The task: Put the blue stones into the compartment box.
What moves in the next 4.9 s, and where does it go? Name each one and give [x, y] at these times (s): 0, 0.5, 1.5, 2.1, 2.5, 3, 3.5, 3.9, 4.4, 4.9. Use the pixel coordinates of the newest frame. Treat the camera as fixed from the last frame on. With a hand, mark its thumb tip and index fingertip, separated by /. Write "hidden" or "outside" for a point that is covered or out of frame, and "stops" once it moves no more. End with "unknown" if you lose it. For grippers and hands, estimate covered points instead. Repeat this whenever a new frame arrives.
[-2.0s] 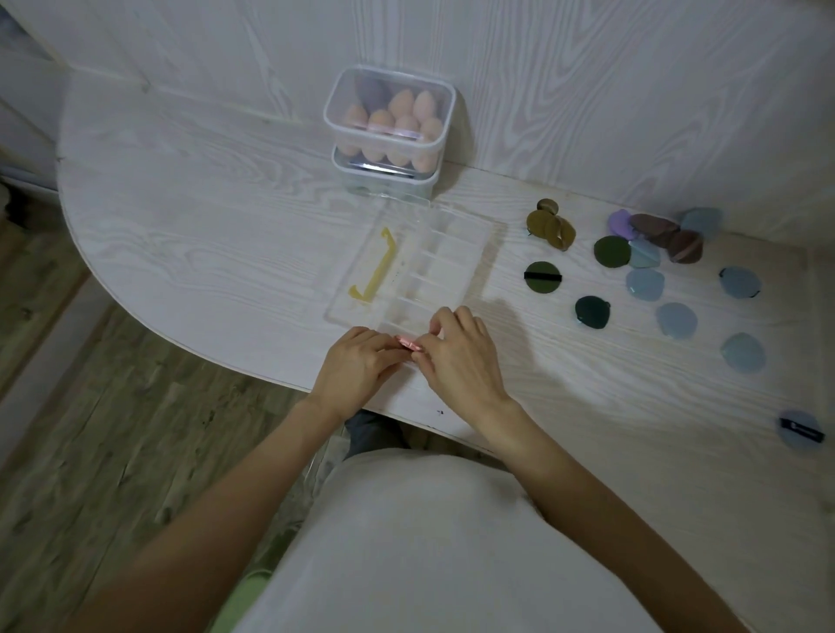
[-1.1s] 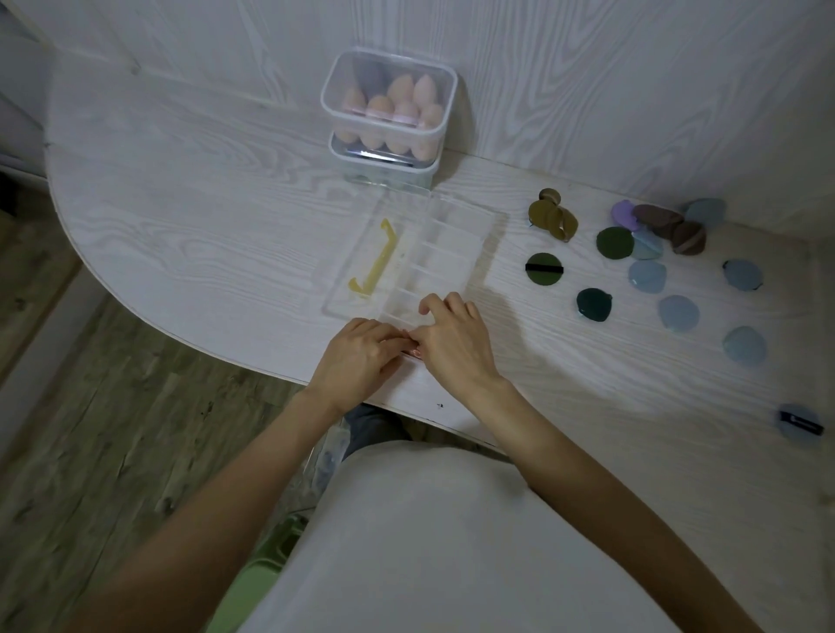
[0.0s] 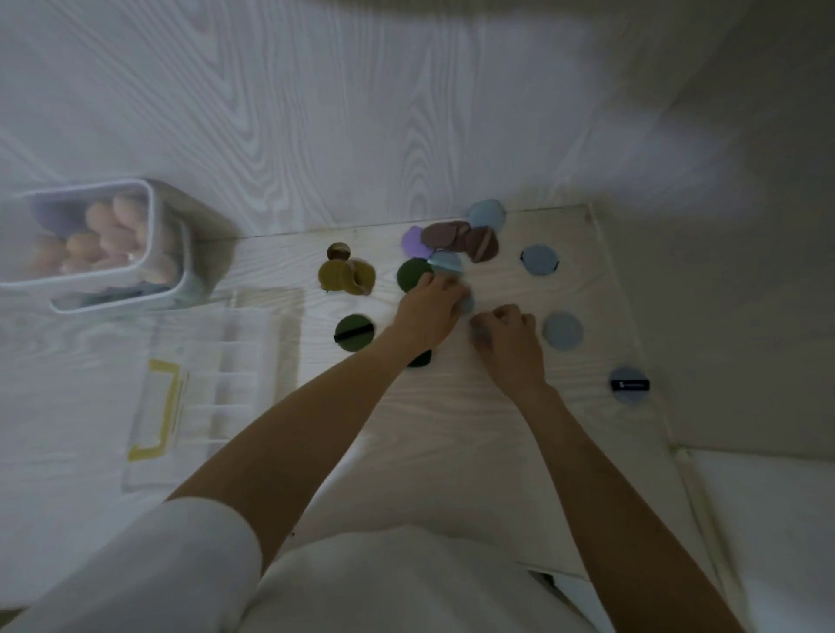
light blue puff: [463, 300] [429, 335] hidden hidden [198, 502] [269, 446] stops
light blue puff: [493, 326] [478, 365] [187, 480] [178, 510] [197, 500] [266, 442] stops
pale teal-blue puff: [445, 262] [445, 262] [445, 262] [445, 262] [445, 262] [442, 264] [439, 266] [362, 340] [273, 418] [266, 448]
left hand: [455, 306]/[459, 290] [421, 334]/[419, 315] [199, 488]/[217, 472] [196, 487]/[200, 478] [217, 478]/[221, 462] [270, 433]/[280, 426] [285, 419]/[295, 415] [286, 422]/[292, 417] [281, 435]/[287, 429] [262, 453]/[268, 440]
right hand: [479, 336]/[479, 320] [482, 365]/[480, 350] [230, 446]/[230, 437] [226, 465]/[226, 467] [242, 449]/[239, 444] [433, 295]/[433, 258] [434, 278]/[446, 266] [381, 339]/[381, 326] [295, 407]/[291, 401] [305, 428]/[294, 439]

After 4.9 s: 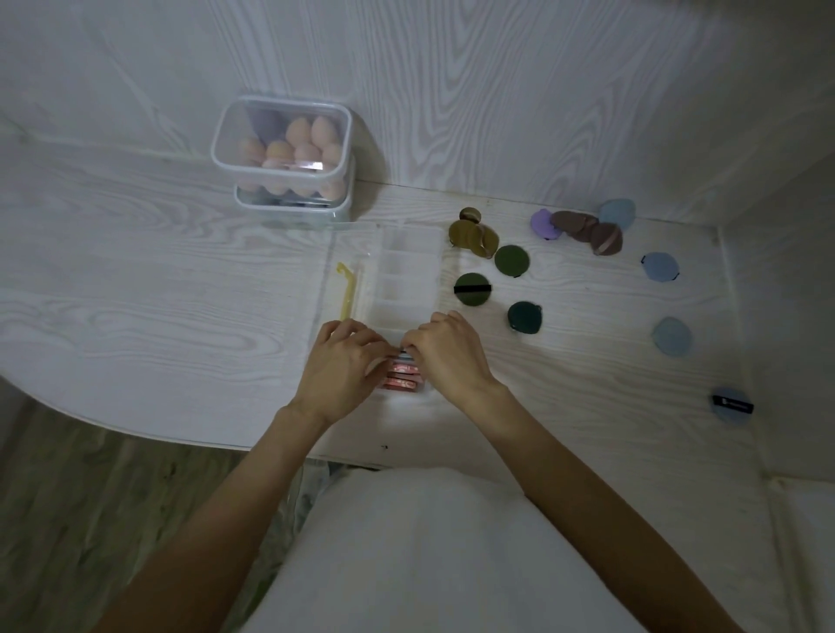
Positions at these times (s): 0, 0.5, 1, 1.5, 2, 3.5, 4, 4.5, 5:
clear compartment box with yellow handle: [381, 303] [381, 303] [381, 303] [381, 303] [381, 303] [381, 303] [404, 304] [416, 301] [413, 305]
pale teal-blue puff: [403, 354] hidden hidden hidden [440, 343] stops
blue puff with dark strap: [660, 266] [660, 266] [668, 269] [638, 295] [399, 315] [405, 335] [441, 336] stops
grey-blue puff: [672, 335] [672, 335] [676, 339] [676, 358] [512, 342] [408, 327] [451, 325] [478, 310] [480, 309]
light blue puff: [616, 213] [616, 213] [616, 213] [616, 213] [616, 213] [616, 213] [616, 213] [615, 213] [536, 271]
left hand: [387, 363]/[392, 354] [535, 292]/[538, 282] [656, 271]/[678, 251] [648, 300]/[667, 272] [395, 323]/[407, 310] [392, 337]/[397, 335] [416, 331]/[436, 320] [432, 322]/[455, 309] [434, 320]/[451, 311]
right hand: [423, 354]/[413, 361] [621, 329]/[618, 311] [675, 342]/[673, 327] [674, 359]/[683, 346] [511, 341]/[509, 330] [410, 316]/[411, 311] [510, 295]/[502, 285] [608, 224]/[624, 216] [545, 270]/[548, 259]

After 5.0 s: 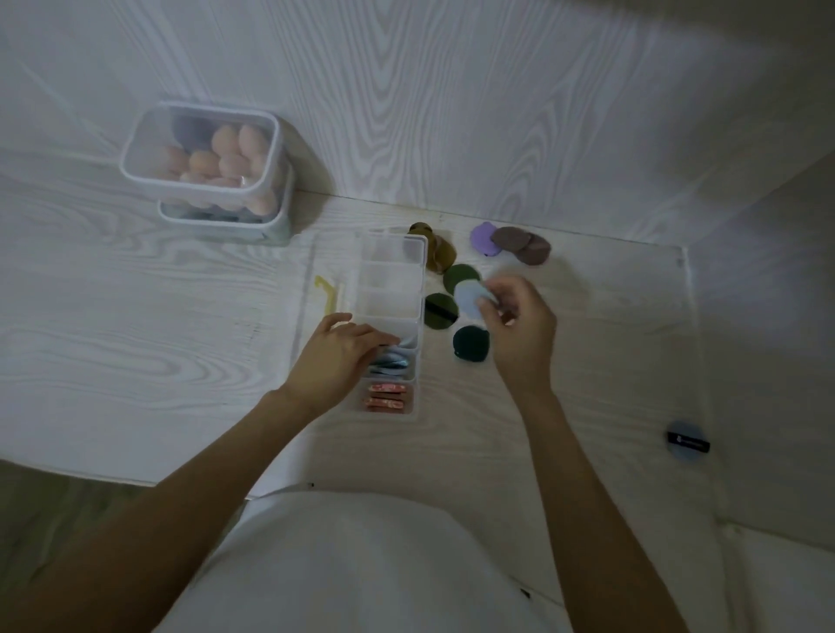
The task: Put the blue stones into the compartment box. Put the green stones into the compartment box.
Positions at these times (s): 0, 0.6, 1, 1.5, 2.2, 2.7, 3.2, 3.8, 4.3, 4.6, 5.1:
clear compartment box with yellow handle: [361, 320] [361, 320] [361, 320] [326, 320] [317, 314] stops
grey-blue puff: [404, 343] [331, 352] stops
light blue puff: [475, 299] [385, 344] [371, 360] [339, 353] hidden hidden [335, 346] stops
green puff with black band: [440, 311] [440, 311] [440, 311] [440, 311] [440, 311] [444, 319] [331, 310] [333, 330] [340, 332] [343, 334] [350, 336]
dark teal-green puff: [471, 343] [471, 343] [471, 343] [471, 343] [466, 342] [493, 347] [433, 322] [359, 304] [340, 310] [338, 326] [353, 332]
left hand: [369, 348]/[387, 339] [361, 361]/[379, 352] [355, 364]/[363, 353] [314, 353]/[331, 346] [371, 317]/[376, 317] [442, 310]/[448, 289] [318, 305]/[335, 297] [318, 326]/[335, 320] [317, 325]/[333, 322] [321, 332]/[335, 319] [333, 326]/[346, 325]
right hand: [482, 299]/[486, 287] [401, 337]/[399, 343] [387, 359]/[384, 362] [352, 389]/[345, 345] [459, 344]/[464, 316] [497, 345]/[504, 329] [433, 328]/[439, 319] [364, 308]/[374, 299] [348, 319]/[353, 313] [344, 318]/[352, 317] [458, 278]/[476, 254]

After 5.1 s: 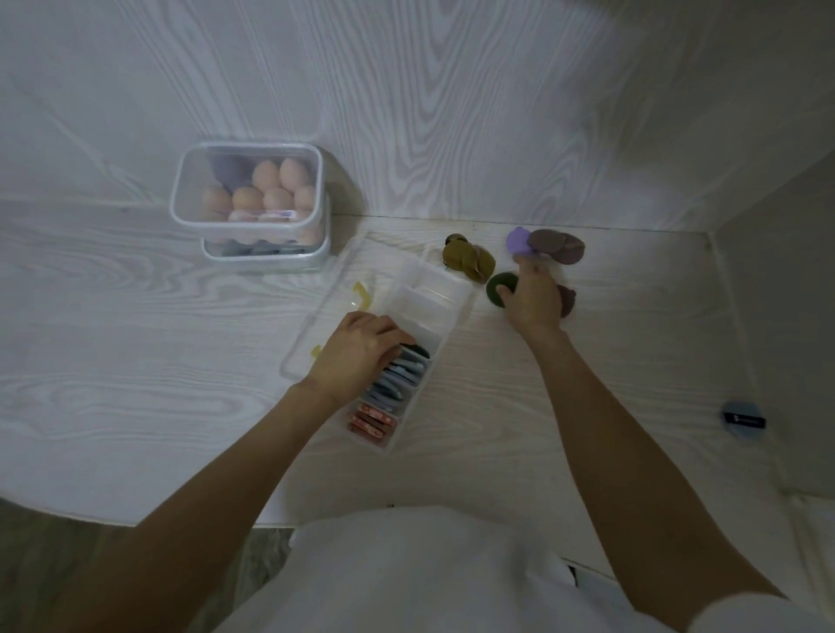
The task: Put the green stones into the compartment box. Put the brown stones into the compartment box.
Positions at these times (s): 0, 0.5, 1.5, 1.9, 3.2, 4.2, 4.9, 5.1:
dark teal-green puff: [415, 350] [420, 354] [439, 348] stops
plain green puff: [502, 288] [419, 334] [425, 341] [444, 342] stops
brown puff: [562, 300] [562, 300] [546, 302] [538, 319] [494, 336] [438, 323] [455, 328] [453, 328]
brown puff: [547, 241] [547, 241] [547, 241] [547, 241] [428, 318] [435, 330] [448, 336] [448, 336]
brown puff: [569, 249] [569, 249] [569, 249] [569, 249] [569, 249] [569, 249] [547, 284] [535, 310]
left hand: [397, 347]/[406, 344] [402, 351]/[407, 354] [410, 350]/[412, 340] [475, 263]/[483, 250] [415, 316]/[426, 307] [417, 329]/[422, 324] [437, 324]/[439, 322] [438, 327]/[441, 328]
right hand: [502, 284]/[516, 259] [432, 346]/[433, 341] [533, 320]/[537, 300] [532, 326]/[540, 300] [508, 339]/[508, 327] [446, 317]/[448, 314] [542, 292]/[555, 278] [549, 310]/[552, 308]

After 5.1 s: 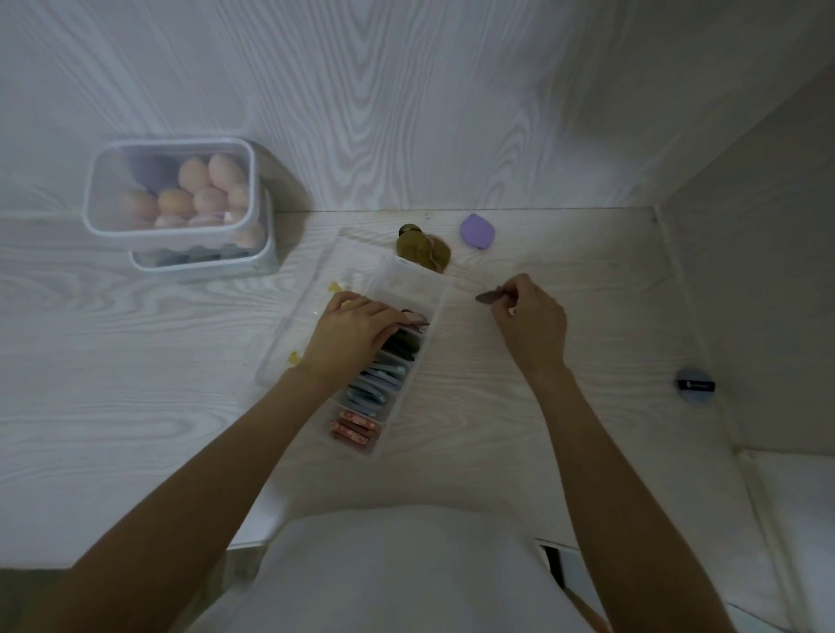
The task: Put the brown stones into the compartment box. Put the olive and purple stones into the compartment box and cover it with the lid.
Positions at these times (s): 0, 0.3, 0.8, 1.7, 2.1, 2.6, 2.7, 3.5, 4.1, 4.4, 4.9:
brown puff: [493, 296] [413, 296] [409, 323] [407, 321] [416, 330] stops
olive puff: [412, 247] [412, 247] [412, 247] [412, 247] [412, 247] [418, 230] [419, 228] [409, 322] [418, 319] stops
olive puff with ribbon: [437, 253] [437, 253] [437, 253] [437, 253] [437, 253] [467, 250] [483, 269] [438, 294] [427, 314] stops
purple puff: [478, 231] [478, 231] [478, 231] [478, 231] [478, 231] [478, 231] [478, 231] [478, 231] [478, 231] [473, 228] [439, 290]
left hand: [395, 323]/[399, 323] [393, 327]/[398, 325] [388, 329]/[392, 326] [384, 327]/[395, 319] [389, 242]/[392, 227] [417, 230]/[417, 217] [411, 227]/[415, 217] [400, 318]/[407, 316] [403, 315]/[404, 311] [410, 307]/[410, 311] [406, 311]/[416, 309]
right hand: [505, 296]/[509, 293] [428, 295]/[425, 290] [423, 332]/[423, 336] [415, 311]/[419, 315] [448, 248]/[449, 233] [456, 256]/[470, 248] [478, 272]/[493, 267] [446, 301]/[455, 296] [467, 275]/[463, 273] [470, 255]/[464, 239] [454, 291]/[456, 288]

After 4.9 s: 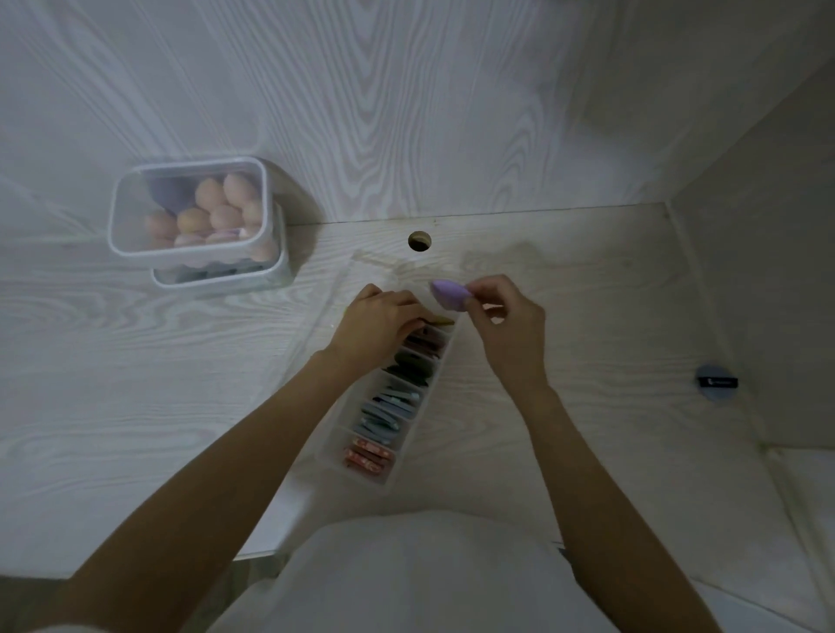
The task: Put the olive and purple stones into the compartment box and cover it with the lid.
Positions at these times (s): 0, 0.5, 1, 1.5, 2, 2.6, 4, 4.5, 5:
clear compartment box with yellow handle: [372, 364] [372, 364] [368, 367] [408, 363] [408, 362] [408, 362] [399, 367] stops
blue puff with black label band: [716, 381] [716, 381] [716, 381] [685, 386] [545, 411] [433, 397] [413, 414] [412, 420] [410, 421]
olive puff: [434, 324] hidden hidden hidden [478, 352] stops
olive puff with ribbon: [441, 320] hidden hidden hidden [483, 346] stops
purple puff: [450, 295] [435, 322] [437, 319] [489, 337] stops
left hand: [418, 318]/[428, 315] [418, 326]/[426, 320] [443, 360]/[442, 340] [487, 384]/[489, 359] [390, 420]/[394, 395] [400, 421]/[406, 407] [400, 417]/[404, 409] [400, 421]/[406, 416] [307, 383]/[273, 356]
right hand: [465, 296]/[467, 293] [451, 323]/[451, 328] [578, 374]/[569, 369] [661, 400]/[666, 386] [549, 413]/[552, 394] [437, 400]/[442, 393] [423, 406]/[414, 408] [421, 407]/[422, 415] [435, 411]/[425, 392]

